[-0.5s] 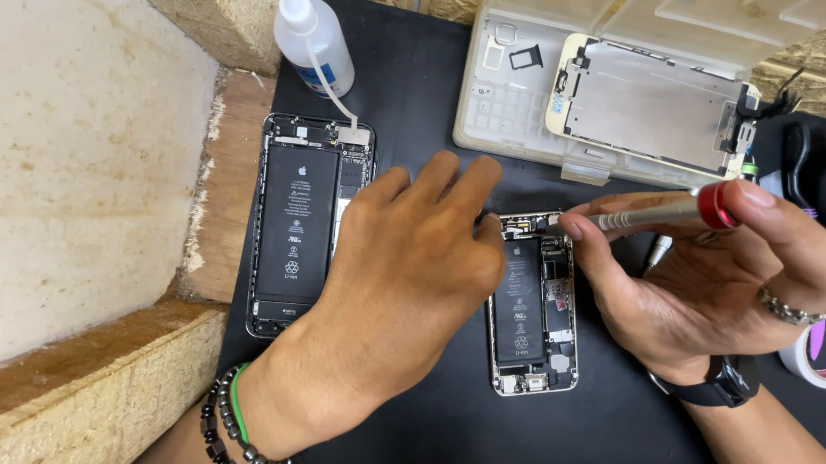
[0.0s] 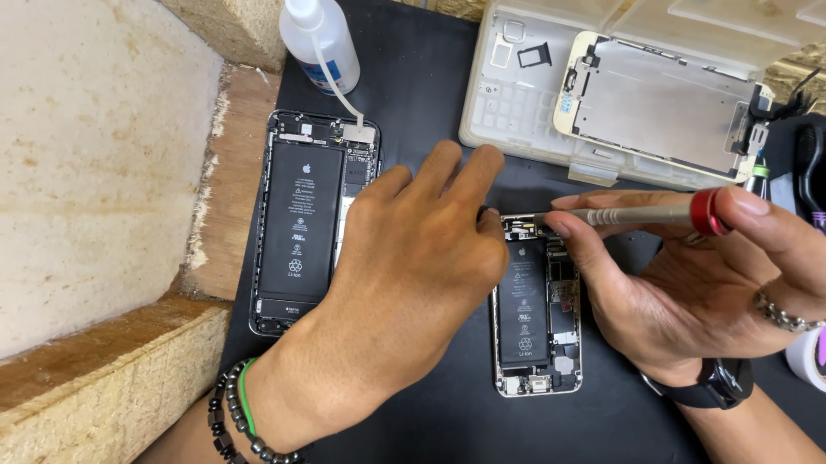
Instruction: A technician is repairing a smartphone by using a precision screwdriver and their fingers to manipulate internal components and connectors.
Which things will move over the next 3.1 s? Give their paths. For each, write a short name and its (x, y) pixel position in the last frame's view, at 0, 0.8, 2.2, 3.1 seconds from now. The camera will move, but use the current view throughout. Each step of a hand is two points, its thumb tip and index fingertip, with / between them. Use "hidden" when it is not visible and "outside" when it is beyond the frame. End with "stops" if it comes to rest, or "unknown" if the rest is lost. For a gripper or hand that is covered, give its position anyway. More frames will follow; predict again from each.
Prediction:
silver precision screwdriver with red cap: (639, 215) (627, 214) (603, 203) (610, 204)
left hand: (417, 226)/(447, 270) (442, 206)/(451, 263) (443, 207)/(451, 264) (450, 204)/(451, 263)
right hand: (554, 207)/(749, 202) (543, 212)/(724, 203) (554, 204)/(599, 196) (545, 208)/(665, 185)

